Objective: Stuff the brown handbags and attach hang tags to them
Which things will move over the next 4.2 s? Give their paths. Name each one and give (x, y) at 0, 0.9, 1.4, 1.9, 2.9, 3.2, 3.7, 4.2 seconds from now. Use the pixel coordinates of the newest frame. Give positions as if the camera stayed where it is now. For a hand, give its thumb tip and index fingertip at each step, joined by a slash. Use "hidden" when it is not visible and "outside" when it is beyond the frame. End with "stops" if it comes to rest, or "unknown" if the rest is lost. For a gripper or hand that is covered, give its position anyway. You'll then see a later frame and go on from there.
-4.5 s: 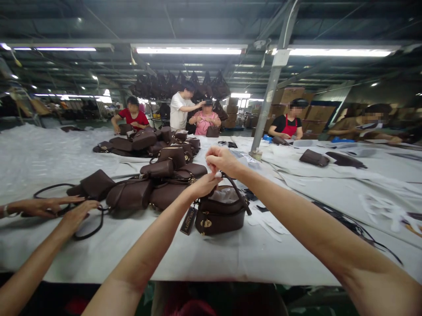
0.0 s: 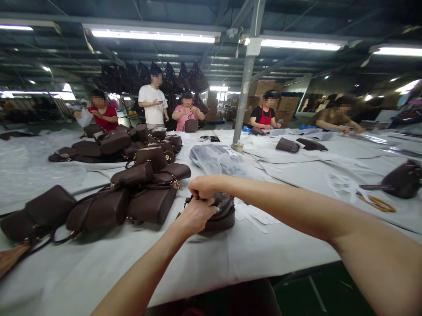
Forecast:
brown handbag with hang tag: (215, 214) (209, 206) (207, 211) (205, 212) (211, 219) (208, 224) (214, 232) (234, 234)
left hand: (203, 214)/(211, 216) (201, 198)/(207, 200) (204, 202)/(200, 205) (197, 207)/(195, 206) (223, 218)/(224, 211) (221, 218)/(226, 217) (211, 205)/(215, 211) (210, 206)/(212, 212)
right hand: (204, 196)/(197, 201) (205, 218)/(209, 210) (209, 209)/(212, 209) (216, 213)/(215, 187) (224, 217)/(222, 215) (223, 224)/(224, 212) (220, 225)/(221, 223) (254, 237)/(254, 233)

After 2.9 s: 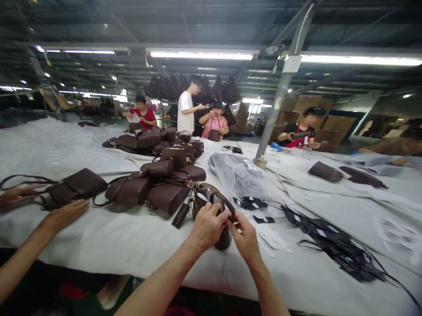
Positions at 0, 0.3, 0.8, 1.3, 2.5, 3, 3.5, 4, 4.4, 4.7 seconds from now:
brown handbag with hang tag: (214, 219) (211, 223) (214, 232) (233, 239) (240, 239) (250, 248) (256, 251) (257, 248) (253, 248) (252, 247)
left hand: (225, 222)/(228, 215) (224, 221)/(228, 221) (217, 206)/(219, 212) (215, 207)/(216, 212) (223, 234)/(225, 232) (241, 250)/(246, 242) (245, 250)/(249, 249) (248, 252)/(255, 255) (253, 264)/(247, 259) (250, 257)/(252, 255)
right hand: (227, 220)/(226, 219) (224, 227)/(228, 217) (221, 228)/(223, 227) (253, 249)/(255, 246) (256, 237)/(247, 222) (258, 249)/(250, 245) (257, 261)/(251, 261) (256, 260)/(250, 258) (254, 256)/(250, 257) (261, 253)/(260, 250)

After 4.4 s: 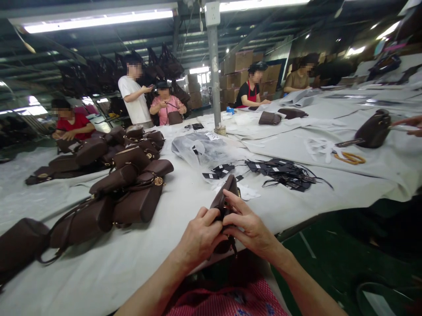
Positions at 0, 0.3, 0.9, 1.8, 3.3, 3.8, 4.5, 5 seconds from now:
brown handbag with hang tag: (224, 219) (222, 221) (221, 227) (213, 228) (215, 218) (218, 222) (222, 220) (217, 216)
left hand: (227, 234)/(222, 231) (222, 230)/(224, 226) (222, 237)/(218, 233) (206, 229)/(206, 225) (209, 225)/(212, 223) (215, 229)/(218, 226) (219, 226)/(223, 225) (218, 223)/(222, 222)
right hand: (226, 226)/(223, 229) (230, 221)/(228, 219) (223, 217)/(227, 217) (210, 215)/(211, 216) (222, 201)/(224, 203) (215, 200)/(219, 204) (218, 206)/(222, 209) (213, 206)/(219, 208)

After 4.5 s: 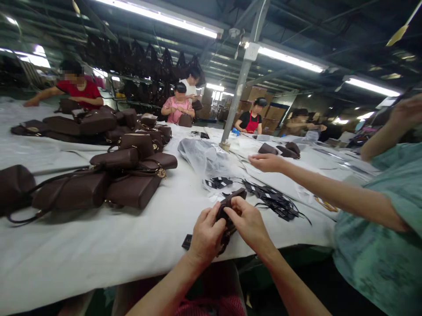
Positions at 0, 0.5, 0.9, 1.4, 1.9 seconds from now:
left hand: (223, 226)/(224, 227) (222, 223)/(224, 224) (217, 221)/(219, 208) (221, 219)/(223, 219) (219, 221)/(225, 222)
right hand: (226, 208)/(229, 212) (224, 206)/(227, 210) (227, 211)/(223, 205) (243, 211)/(242, 210) (240, 208)/(234, 210)

